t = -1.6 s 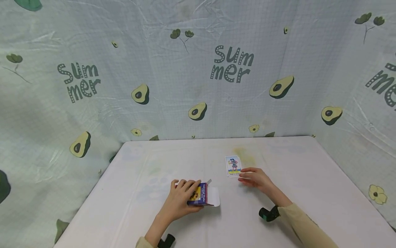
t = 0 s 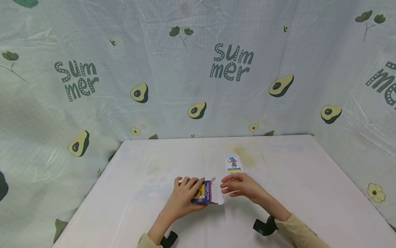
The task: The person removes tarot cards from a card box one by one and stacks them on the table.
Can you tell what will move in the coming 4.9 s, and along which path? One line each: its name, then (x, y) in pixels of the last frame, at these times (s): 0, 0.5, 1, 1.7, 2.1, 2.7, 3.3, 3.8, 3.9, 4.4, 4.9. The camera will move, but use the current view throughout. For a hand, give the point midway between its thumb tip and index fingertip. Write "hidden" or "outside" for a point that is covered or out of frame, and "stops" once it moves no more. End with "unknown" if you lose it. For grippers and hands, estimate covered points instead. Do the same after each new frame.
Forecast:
right hand: (220, 183) (215, 187) (214, 189) (215, 191) (215, 190) (216, 188) (219, 187) (224, 186) (225, 185) (229, 183) (232, 183)

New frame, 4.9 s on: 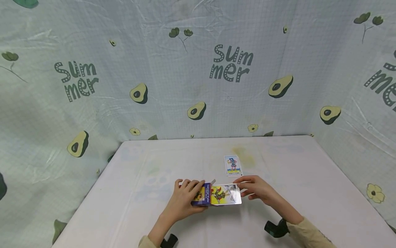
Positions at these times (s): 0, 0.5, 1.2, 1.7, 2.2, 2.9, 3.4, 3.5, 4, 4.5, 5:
yellow tarot card: (225, 194) (228, 194) (230, 189) (234, 185) (235, 183) (237, 166) (238, 162) (238, 162) (235, 162) (232, 164) (232, 165)
right hand: (232, 184) (236, 183) (241, 180) (245, 176) (246, 175) (247, 171) (246, 168) (245, 168) (242, 169) (239, 170) (238, 171)

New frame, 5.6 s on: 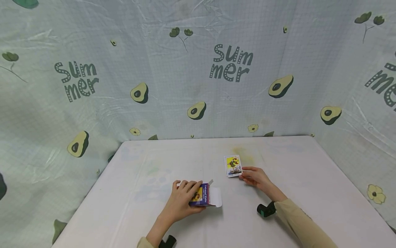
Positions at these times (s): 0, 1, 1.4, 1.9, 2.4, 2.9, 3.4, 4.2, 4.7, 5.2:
right hand: (239, 171) (240, 171) (237, 173) (233, 176) (231, 179) (227, 181) (222, 185) (216, 188) stops

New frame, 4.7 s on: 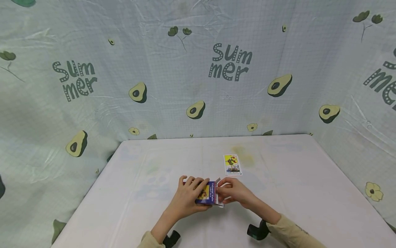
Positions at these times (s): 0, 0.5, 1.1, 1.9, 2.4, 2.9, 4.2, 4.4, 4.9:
blue tarot card: hidden hidden (219, 196) (220, 196) (220, 197) (222, 196) (228, 194) (229, 191) (232, 184)
right hand: (213, 188) (213, 189) (214, 189) (218, 188) (221, 187) (225, 185) (237, 184) (239, 182) (243, 177)

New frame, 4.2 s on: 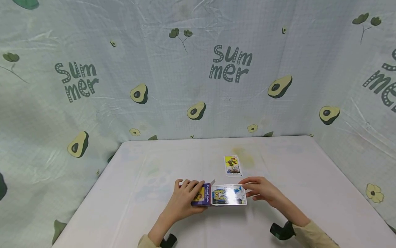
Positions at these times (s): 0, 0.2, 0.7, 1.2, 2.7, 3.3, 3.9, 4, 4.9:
blue tarot card: (229, 195) (230, 192) (233, 185) (234, 178) (237, 160) (239, 158) (236, 162) (235, 163) (233, 165)
right hand: (238, 184) (240, 182) (244, 178) (245, 174) (246, 166) (245, 165) (242, 168) stops

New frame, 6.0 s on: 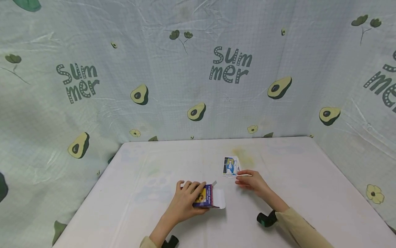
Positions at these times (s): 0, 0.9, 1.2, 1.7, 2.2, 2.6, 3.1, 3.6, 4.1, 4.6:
right hand: (235, 175) (227, 178) (223, 182) (217, 189) (214, 191) (213, 193) (213, 194) (214, 192) (216, 188) (223, 185)

